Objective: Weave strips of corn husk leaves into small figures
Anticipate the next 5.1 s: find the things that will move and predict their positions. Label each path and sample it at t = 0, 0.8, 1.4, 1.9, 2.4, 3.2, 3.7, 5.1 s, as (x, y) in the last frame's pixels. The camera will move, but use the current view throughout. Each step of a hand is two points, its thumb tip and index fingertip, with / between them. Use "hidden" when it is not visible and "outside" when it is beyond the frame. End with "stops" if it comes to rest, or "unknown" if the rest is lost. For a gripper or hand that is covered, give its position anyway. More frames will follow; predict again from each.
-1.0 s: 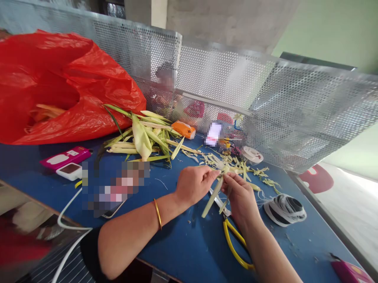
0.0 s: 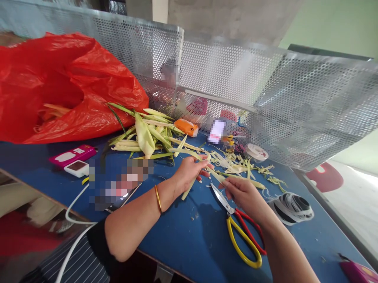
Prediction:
woven corn husk strips: (209, 170) (222, 197) (204, 169) (207, 171) (213, 178) (211, 175) (219, 184) (221, 175)
left hand: (209, 161)/(209, 158) (235, 199)/(230, 213) (209, 161)/(214, 165) (211, 163)/(216, 170) (218, 169)/(223, 176) (216, 168)/(215, 175) (230, 183)/(224, 190) (227, 178)/(224, 184)
right hand: (220, 181)/(220, 192) (222, 180)/(225, 185) (209, 189)/(203, 184) (206, 193)/(195, 187) (223, 174)/(223, 181) (222, 182)/(214, 173) (227, 176)/(226, 184) (227, 171)/(228, 175)

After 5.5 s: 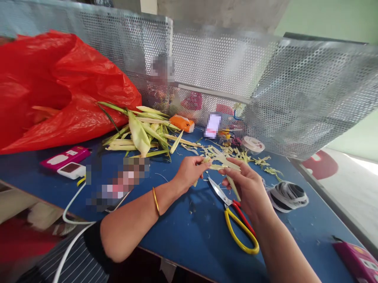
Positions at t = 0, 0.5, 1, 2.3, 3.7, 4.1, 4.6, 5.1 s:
woven corn husk strips: (211, 166) (213, 167) (210, 168) (216, 168) (224, 186) (221, 182) (216, 175) (210, 168)
left hand: (214, 162)/(213, 166) (212, 162)/(208, 162) (209, 163)/(205, 162) (219, 167)/(212, 165) (232, 196)/(222, 198) (230, 183)/(224, 191) (221, 175)/(220, 180) (220, 169)/(217, 173)
right hand: (225, 167)/(228, 159) (228, 165)/(232, 148) (221, 169)/(228, 152) (223, 171)/(226, 180) (232, 160)/(233, 168) (232, 160)/(227, 162) (222, 168)/(223, 179) (230, 164)/(230, 163)

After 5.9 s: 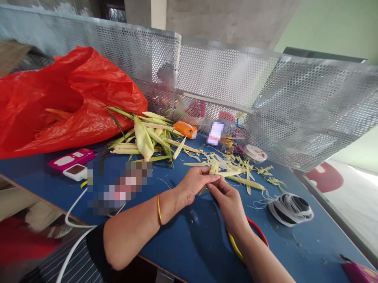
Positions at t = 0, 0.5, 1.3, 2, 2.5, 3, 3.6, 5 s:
woven corn husk strips: (214, 171) (215, 170) (214, 173) (215, 175) (220, 183) (222, 192) (216, 181) (215, 169)
left hand: (225, 177)/(222, 176) (223, 170)/(222, 179) (223, 175)/(218, 175) (221, 172)/(213, 174) (225, 176)/(221, 187) (232, 193)/(231, 201) (224, 173)/(224, 187) (217, 171)/(219, 171)
right hand: (207, 183)/(204, 181) (212, 187)/(210, 192) (222, 177)/(222, 177) (218, 183)/(220, 194) (234, 169)/(226, 181) (222, 178)/(223, 185) (222, 182)/(219, 181) (233, 180)/(230, 184)

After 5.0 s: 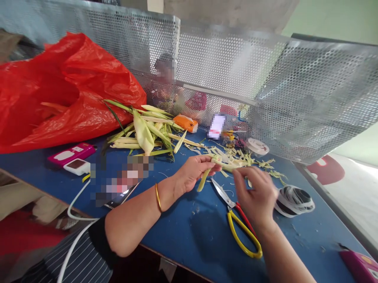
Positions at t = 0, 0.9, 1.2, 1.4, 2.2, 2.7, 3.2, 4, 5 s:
woven corn husk strips: (216, 162) (214, 167) (215, 165) (217, 166) (217, 168) (223, 184) (224, 185) (221, 167) (218, 167)
left hand: (219, 165)/(220, 164) (222, 168)/(219, 166) (219, 166)/(220, 165) (224, 168)/(219, 168) (220, 165)/(217, 169) (234, 185)/(229, 192) (233, 189)/(228, 196) (226, 172)/(223, 164) (223, 167)/(219, 166)
right hand: (235, 173)/(232, 176) (212, 179)/(215, 188) (224, 172)/(225, 169) (221, 173)/(221, 183) (226, 175)/(224, 184) (222, 171)/(221, 178) (227, 168)/(228, 176) (212, 177)/(208, 182) (220, 175)/(218, 179)

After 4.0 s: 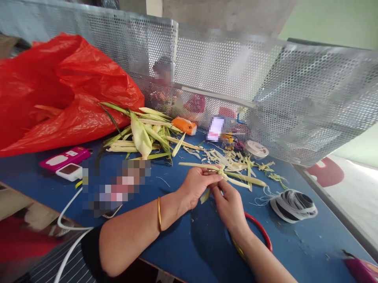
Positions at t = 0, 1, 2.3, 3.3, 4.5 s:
left hand: (226, 177)/(223, 169) (222, 171)/(219, 170) (222, 170)/(218, 170) (227, 173)/(221, 176) (225, 180)/(224, 181)
right hand: (211, 182)/(208, 187) (219, 179)/(218, 184) (205, 186)/(209, 200) (225, 176)/(220, 178) (221, 181)/(219, 184)

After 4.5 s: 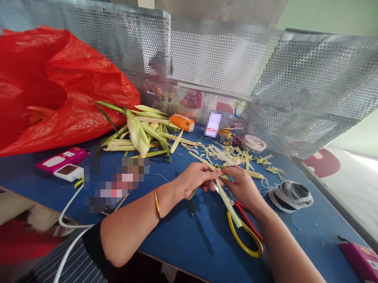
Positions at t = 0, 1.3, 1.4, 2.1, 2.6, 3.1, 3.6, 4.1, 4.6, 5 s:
woven corn husk strips: (217, 173) (207, 168) (205, 166) (211, 164) (217, 171) (216, 172) (212, 170) (206, 164) (210, 166) (211, 167)
left hand: (223, 174)/(222, 175) (214, 161)/(217, 169) (212, 161)/(217, 166) (218, 168)/(219, 164) (217, 173)/(222, 170) (220, 172)/(220, 170) (220, 170)/(218, 168) (213, 167)/(212, 164) (220, 172)/(219, 169) (219, 174)/(221, 171)
right hand: (219, 176)/(218, 179) (215, 183)/(212, 184) (214, 182)/(210, 183) (213, 179)/(207, 174) (225, 169)/(225, 174) (221, 169)/(224, 177) (218, 170)/(219, 174) (215, 179)/(207, 172) (223, 177)/(214, 173) (224, 174)/(218, 175)

